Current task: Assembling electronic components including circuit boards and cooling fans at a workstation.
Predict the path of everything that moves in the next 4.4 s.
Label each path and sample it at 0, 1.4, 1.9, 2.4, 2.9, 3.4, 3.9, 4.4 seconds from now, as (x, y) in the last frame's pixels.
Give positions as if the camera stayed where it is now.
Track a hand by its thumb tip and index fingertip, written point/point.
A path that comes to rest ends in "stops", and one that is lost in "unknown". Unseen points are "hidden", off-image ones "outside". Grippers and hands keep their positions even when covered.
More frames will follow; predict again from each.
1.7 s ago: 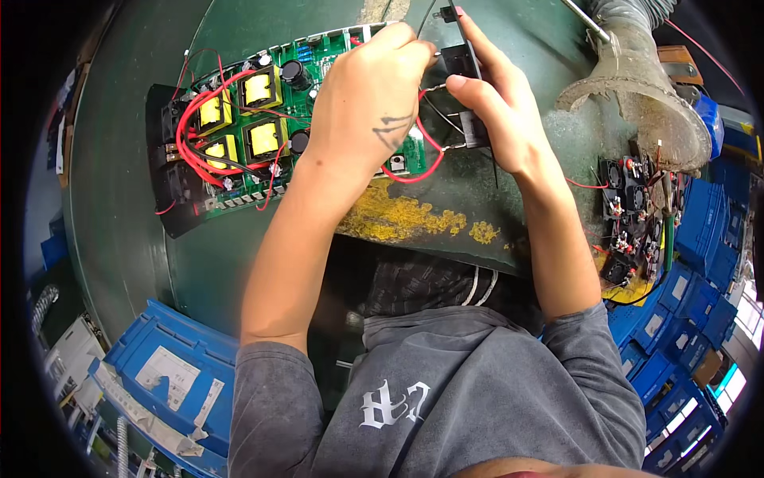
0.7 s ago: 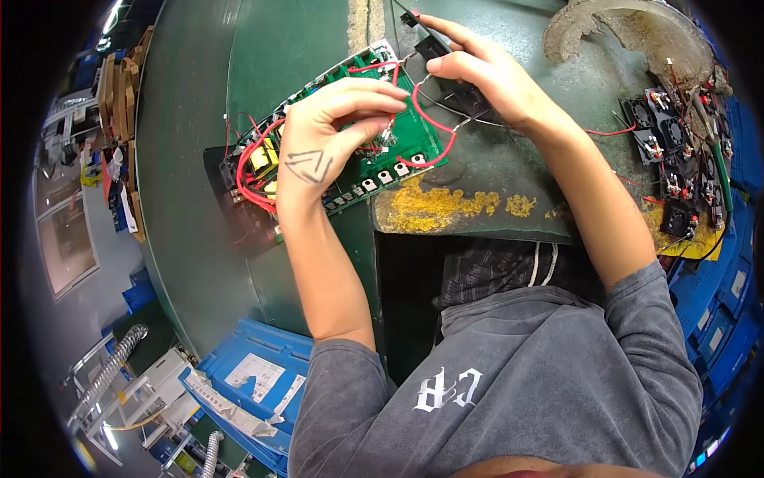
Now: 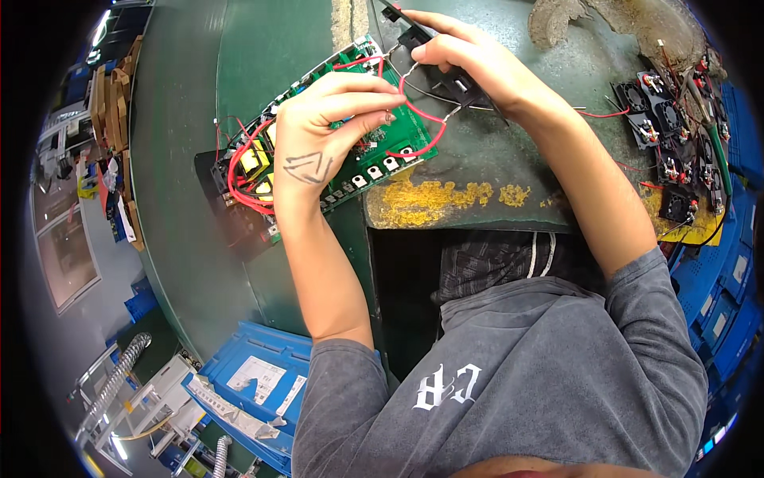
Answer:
left hand: (387, 115)/(397, 96) (385, 140)/(395, 110) (421, 126)/(416, 107) (417, 123)/(417, 104) (423, 108)/(408, 97) (426, 101)/(406, 102) (428, 88)/(409, 88) (410, 104)/(406, 89)
right hand: (417, 49)/(400, 14) (413, 64)/(391, 25) (408, 72)/(389, 32) (412, 63)/(394, 25) (406, 61)/(402, 26) (411, 54)/(403, 36) (405, 53)/(413, 16) (411, 61)/(402, 22)

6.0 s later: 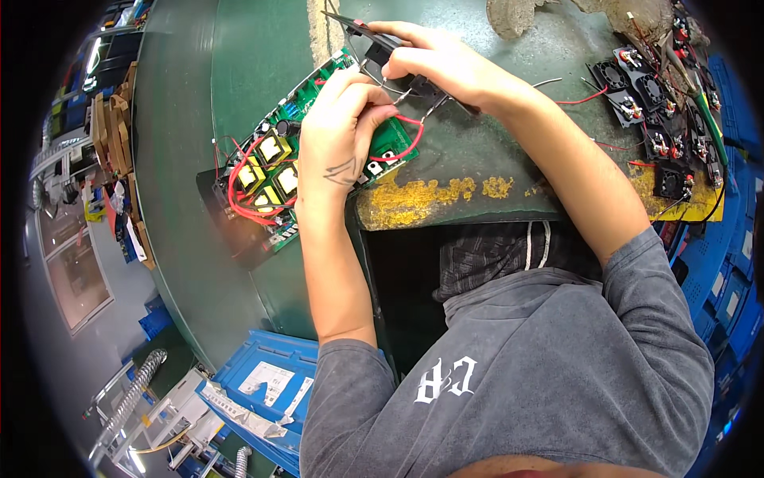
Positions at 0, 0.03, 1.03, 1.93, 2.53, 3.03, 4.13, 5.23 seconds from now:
green circuit board with yellow transformers: (310, 148) (310, 148) (310, 148) (309, 152) (304, 163) stops
left hand: (394, 109)/(384, 100) (395, 109)/(385, 99) (396, 93)/(384, 89) (245, 148)/(234, 171) (315, 193)/(289, 171) (309, 198)/(291, 192) (316, 119)/(318, 104) (327, 63)/(350, 59)
right hand: (387, 66)/(366, 32) (387, 65)/(364, 31) (384, 52)/(369, 13) (385, 61)/(370, 23) (383, 64)/(372, 27) (381, 65)/(371, 28) (384, 66)/(371, 30) (401, 82)/(375, 35)

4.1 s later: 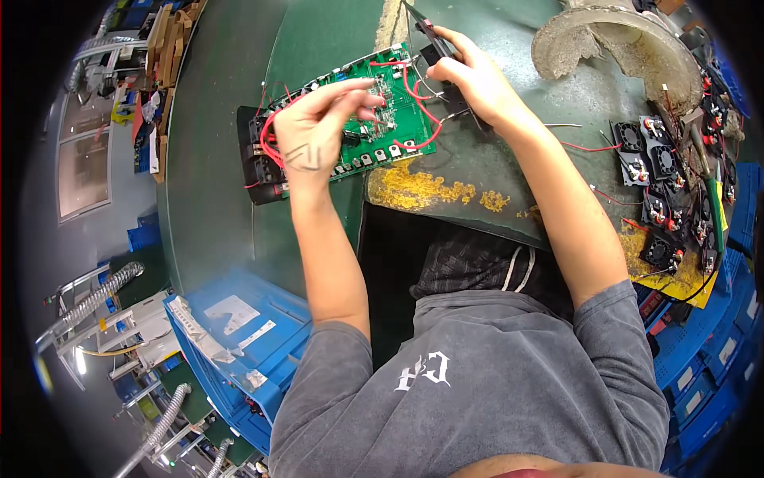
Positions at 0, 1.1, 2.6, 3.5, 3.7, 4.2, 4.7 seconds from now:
left hand: (361, 93)/(367, 82) (386, 51)/(407, 54) (412, 49)/(405, 46) stops
right hand: (432, 69)/(434, 35) (442, 86)/(434, 41) (443, 87)/(429, 37) (445, 83)/(433, 50) (445, 84)/(432, 51) (439, 84)/(428, 39) (446, 84)/(431, 52)

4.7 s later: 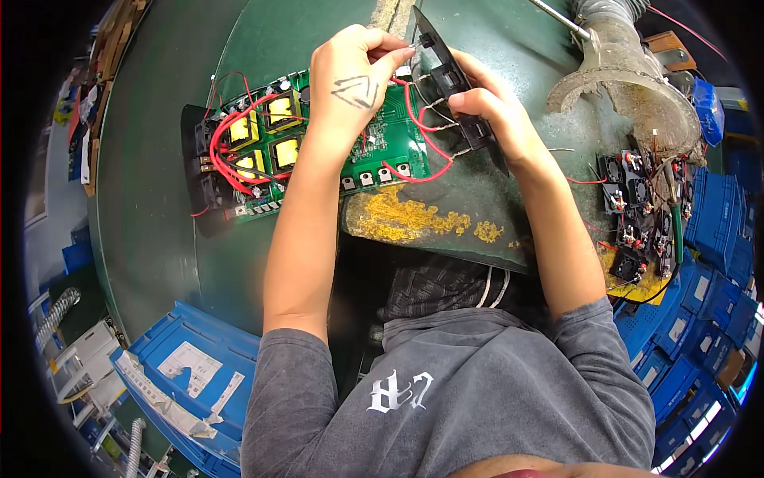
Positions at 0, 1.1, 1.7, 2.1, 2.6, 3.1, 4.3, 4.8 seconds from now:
left hand: (409, 50)/(399, 43) (413, 47)/(405, 45) (274, 92)/(263, 94) (268, 112)/(252, 137) (267, 107)/(259, 118) (290, 125)/(287, 132) (397, 41)/(406, 27) (399, 40)/(409, 29)
right hand: (454, 101)/(430, 59) (446, 103)/(429, 42) (449, 93)/(433, 46) (448, 92)/(434, 48) (449, 92)/(428, 49) stops

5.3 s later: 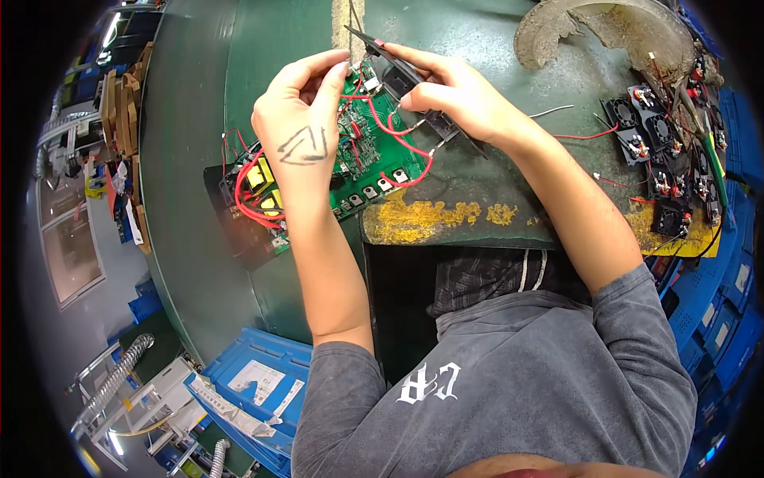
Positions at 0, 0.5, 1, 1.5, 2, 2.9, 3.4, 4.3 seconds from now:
green circuit board with yellow transformers: (319, 166) (319, 166) (319, 166) (319, 166) (319, 166) (308, 166) (294, 181) (160, 198)
black socket panel with red switch: (418, 92) (414, 94) (413, 93) (408, 94) (409, 96) (374, 83) (342, 98) (142, 114)
left hand: (343, 66)/(342, 51) (354, 63)/(347, 61) (359, 62)/(351, 68) (360, 61)/(352, 63) (360, 61)/(354, 62) (221, 195)/(236, 223) (206, 217)/(225, 249) (181, 262)/(194, 250)
right hand: (404, 101)/(380, 49) (401, 103)/(385, 57) (401, 102)/(383, 56) (405, 105)/(382, 49) (405, 109)/(380, 53) (378, 113)/(393, 50) (371, 105)/(352, 49) (408, 78)/(367, 72)

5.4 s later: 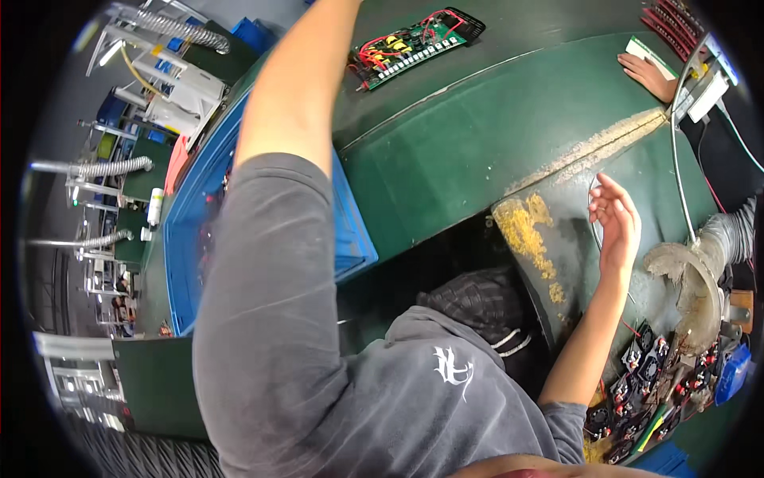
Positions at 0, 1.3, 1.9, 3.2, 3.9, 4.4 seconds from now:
black cooling fan panel with terminals: hidden hidden hidden (193, 120) (637, 290) (640, 316)
left hand: outside (277, 141)/(279, 113) (262, 147)/(260, 127) (158, 145)/(159, 122) (632, 255)/(637, 244) (635, 286)/(642, 275)
right hand: (618, 202)/(601, 180) (556, 279)/(558, 266) (542, 303)/(543, 290) (536, 296)/(528, 271) (629, 342)/(653, 327) (636, 343)/(645, 341)

